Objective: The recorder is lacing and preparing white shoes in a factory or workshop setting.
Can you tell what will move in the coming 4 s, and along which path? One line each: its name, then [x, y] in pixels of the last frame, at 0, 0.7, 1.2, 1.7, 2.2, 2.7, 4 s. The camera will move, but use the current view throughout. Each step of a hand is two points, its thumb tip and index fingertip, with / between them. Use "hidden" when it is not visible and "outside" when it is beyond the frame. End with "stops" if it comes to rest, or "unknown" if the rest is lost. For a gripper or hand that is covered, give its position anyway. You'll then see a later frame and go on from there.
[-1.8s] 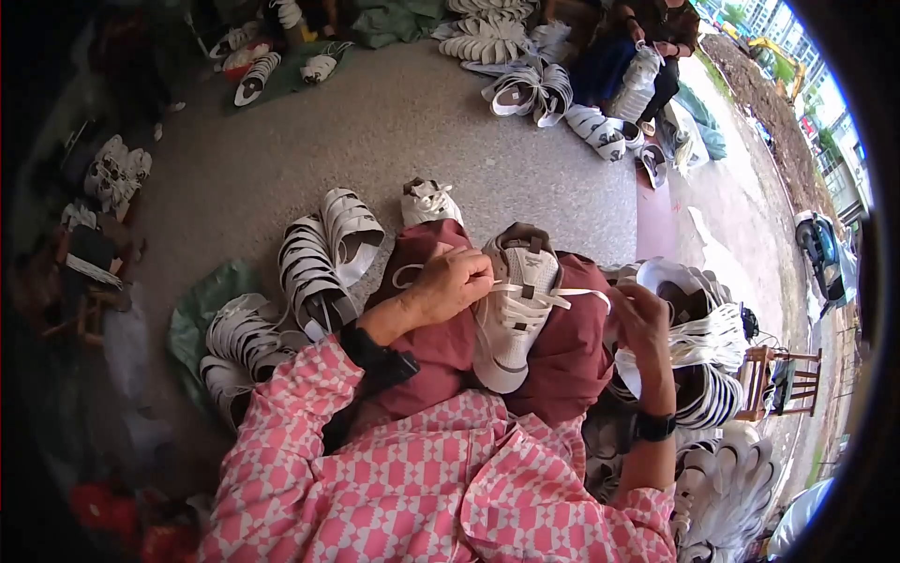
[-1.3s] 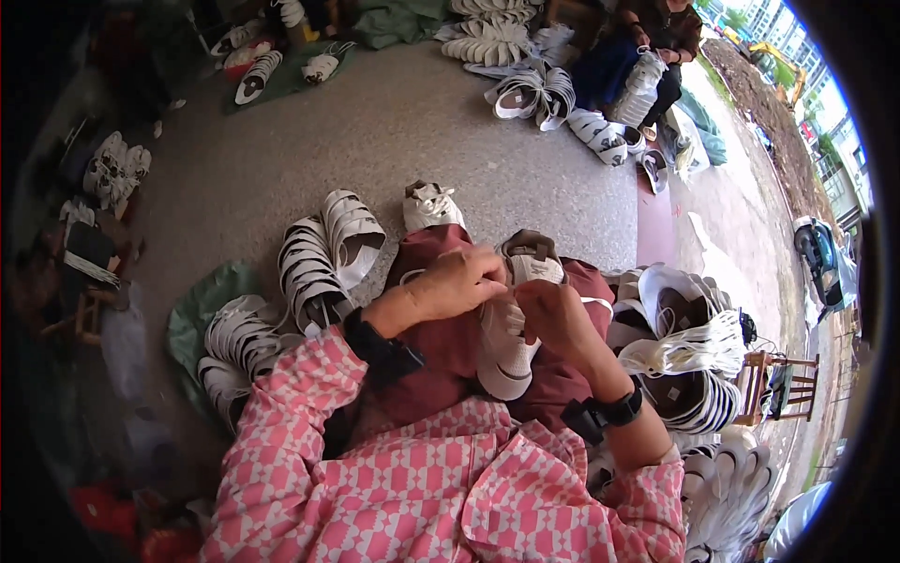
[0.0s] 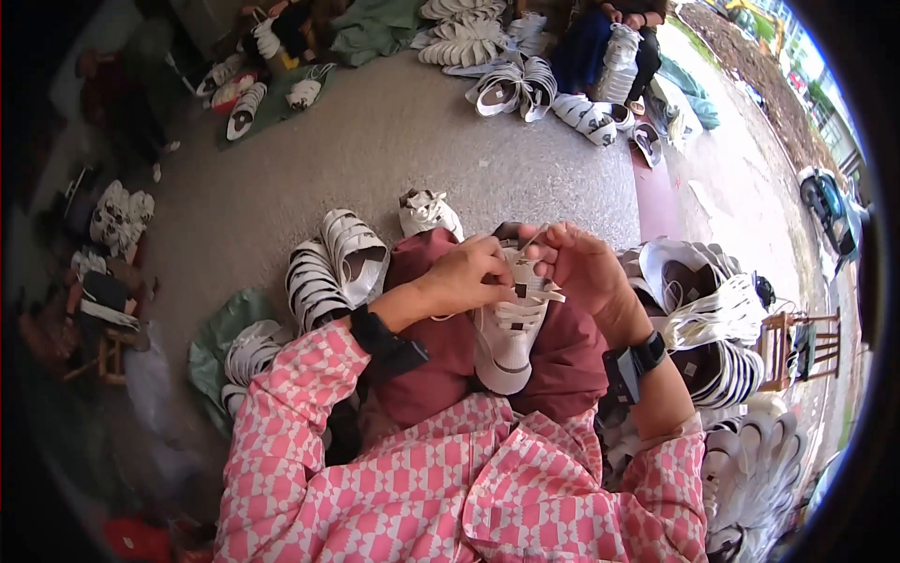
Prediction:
white shoelace: [527, 293] [527, 292] [534, 293] [517, 286] [512, 284] [510, 283] [522, 277]
left hand: [510, 298]/[501, 291] [482, 284]/[485, 272] [516, 268]/[522, 260] [527, 291]/[523, 261] [514, 263]/[514, 265] [504, 277]/[496, 271] [533, 263]/[535, 267]
right hand: [565, 229]/[553, 233] [606, 271]/[606, 260] [603, 243]/[603, 242] [530, 197]/[539, 194] [547, 254]/[548, 273] [578, 263]/[566, 274] [556, 273]/[543, 269]

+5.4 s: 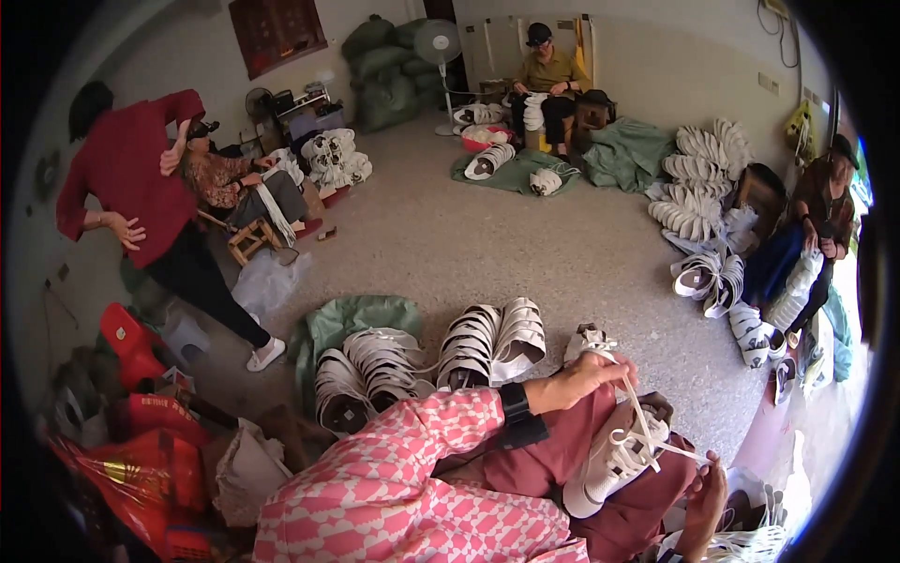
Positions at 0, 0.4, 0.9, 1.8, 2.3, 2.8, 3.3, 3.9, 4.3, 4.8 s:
white shoelace: [645, 439] [643, 436] [643, 443] [637, 442] [636, 444] [645, 447] [636, 464] [637, 460] [640, 458] [637, 427]
left hand: [627, 372]/[634, 374] [571, 330]/[582, 331] [562, 328]/[575, 330] [599, 395]/[606, 397] [615, 420]/[607, 418] [640, 412]/[639, 408] [648, 452]/[651, 450] [649, 450]/[653, 446] [651, 448]/[651, 445] [643, 395]/[639, 389]
right hand: [720, 462]/[711, 456] [718, 462]/[712, 453] [720, 462]/[715, 453] [730, 472]/[727, 463] [714, 475]/[706, 469] [680, 462]/[675, 466] [668, 466]/[668, 467] [674, 460]/[668, 465] [675, 451]/[673, 441] [672, 444]/[667, 435]

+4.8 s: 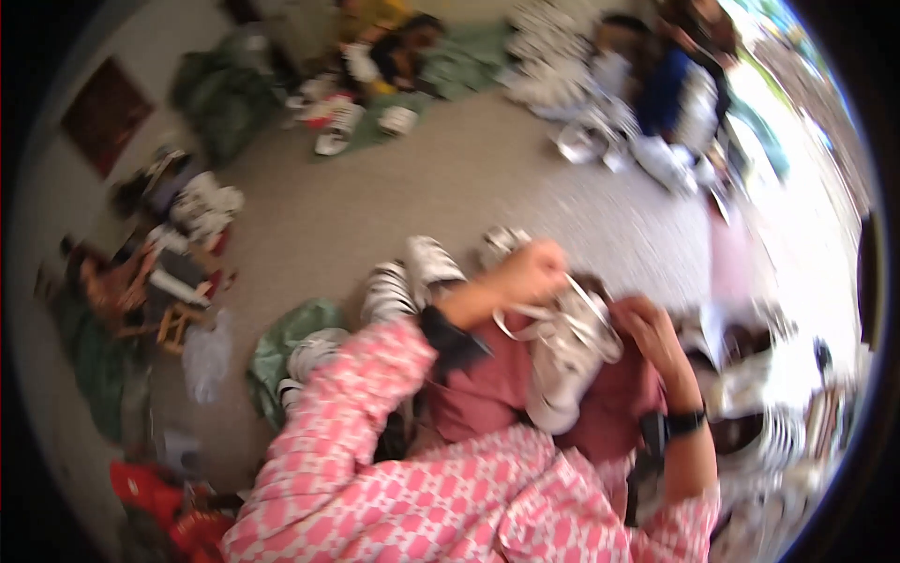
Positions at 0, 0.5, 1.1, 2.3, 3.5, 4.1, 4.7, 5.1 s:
white shoelace: [565, 317] [560, 330] [570, 328] [569, 327] [565, 329] [561, 328] [553, 327] [571, 339]
left hand: [553, 283]/[546, 278] [525, 286]/[517, 284] [546, 329]/[554, 309] [553, 316]/[555, 307] [557, 327]/[566, 307] [555, 321]/[563, 303] [535, 312]/[546, 295] [545, 340]/[546, 318]
right hand: [616, 314]/[606, 307] [629, 333]/[623, 326] [615, 339]/[616, 329] [632, 310]/[622, 311] [586, 312]/[582, 309] [576, 311]/[572, 306] [576, 287]/[577, 288] [580, 290]/[580, 297]

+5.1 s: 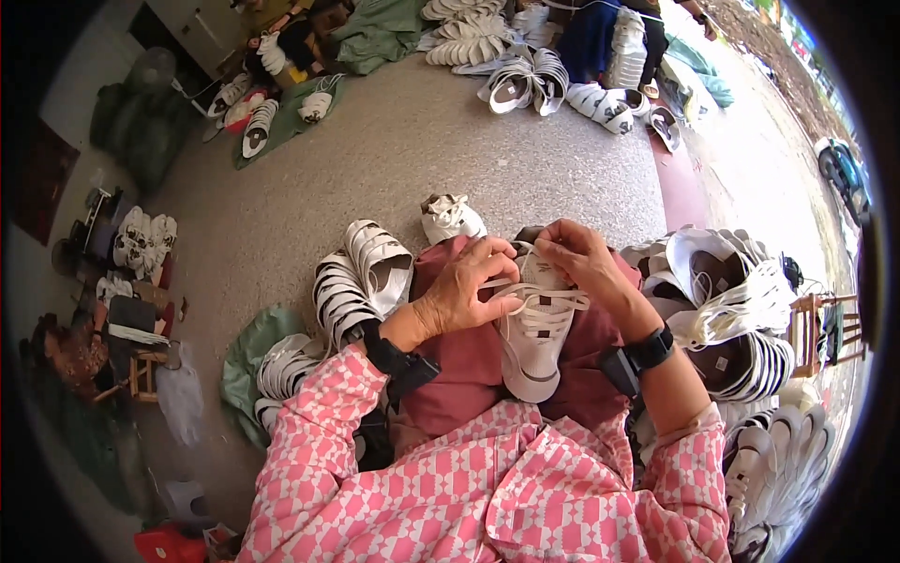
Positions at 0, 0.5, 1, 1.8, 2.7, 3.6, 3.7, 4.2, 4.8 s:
left hand: [513, 303]/[510, 280] [520, 294]/[519, 277] [508, 295]/[502, 290] [541, 282]/[549, 269] [558, 273]/[551, 267] [559, 272]/[551, 268] [559, 272]/[549, 269] [557, 273]/[548, 271] [559, 269]/[558, 261]
right hand: [541, 244]/[543, 251] [540, 238]/[540, 246] [605, 209]/[602, 213] [588, 287]/[587, 274] [590, 294]/[588, 281] [588, 280]/[588, 269] [589, 278]/[589, 266] [585, 292]/[585, 275] [587, 285]/[595, 279]

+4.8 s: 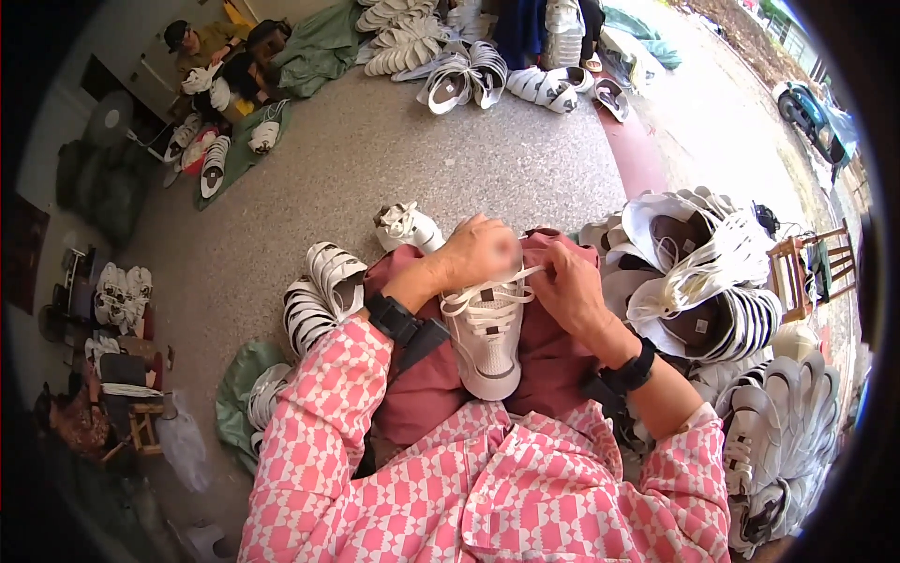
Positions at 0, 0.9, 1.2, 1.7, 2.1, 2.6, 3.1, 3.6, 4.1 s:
left hand: [507, 263]/[505, 255] [507, 272]/[506, 263] [507, 274]/[503, 266] [504, 263]/[499, 257] [505, 255]/[499, 250] [511, 247]/[507, 240] [440, 312]/[453, 292] [456, 318]/[455, 312] [448, 329]/[447, 320]
right hand: [538, 275]/[546, 267] [542, 281]/[538, 266] [536, 284]/[532, 275] [531, 281]/[531, 274] [534, 278]/[533, 270] [541, 278]/[541, 257] [545, 299]/[532, 286] [543, 300]/[540, 288] [534, 297]/[543, 293]

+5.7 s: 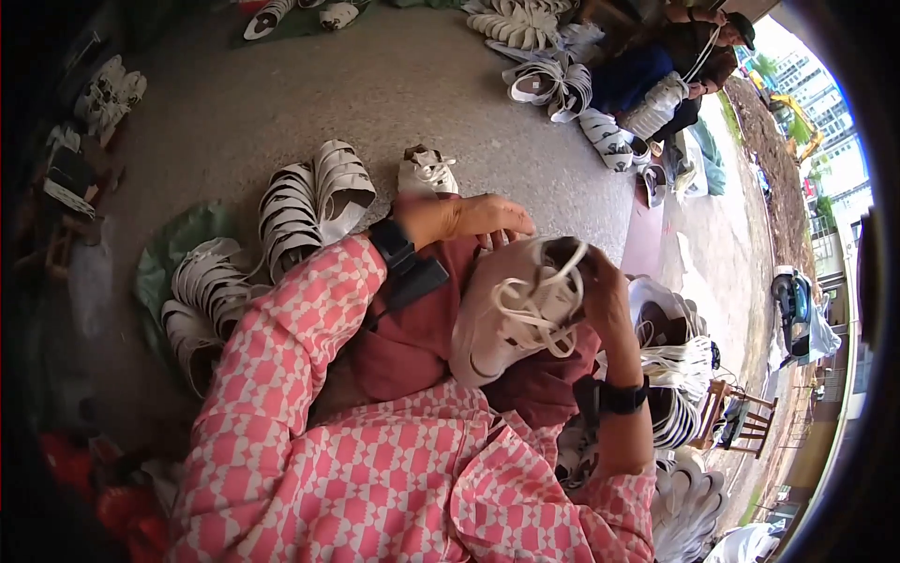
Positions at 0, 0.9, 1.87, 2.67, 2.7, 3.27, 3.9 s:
white sneaker upper with brown collar: [515, 310] [553, 389] [550, 293] hidden hidden hidden hidden
white shoelace: [540, 307] [607, 418] [561, 274] hidden hidden hidden hidden
white sneaker upper with brown collar: hidden [501, 310] [461, 224] [504, 298] [506, 298] [506, 303] [488, 297]
left hand: [537, 228]/[529, 238] [519, 293]/[515, 257] [421, 142]/[454, 146] [516, 222]/[509, 226] [512, 222]/[504, 223] [532, 237]/[527, 227] [512, 231]/[501, 231]
right hand: [577, 263]/[577, 245] [607, 400]/[611, 339] [553, 276]/[562, 254] [565, 220]/[541, 215] [562, 220]/[538, 216] [542, 251]/[551, 230] [544, 252]/[535, 235]

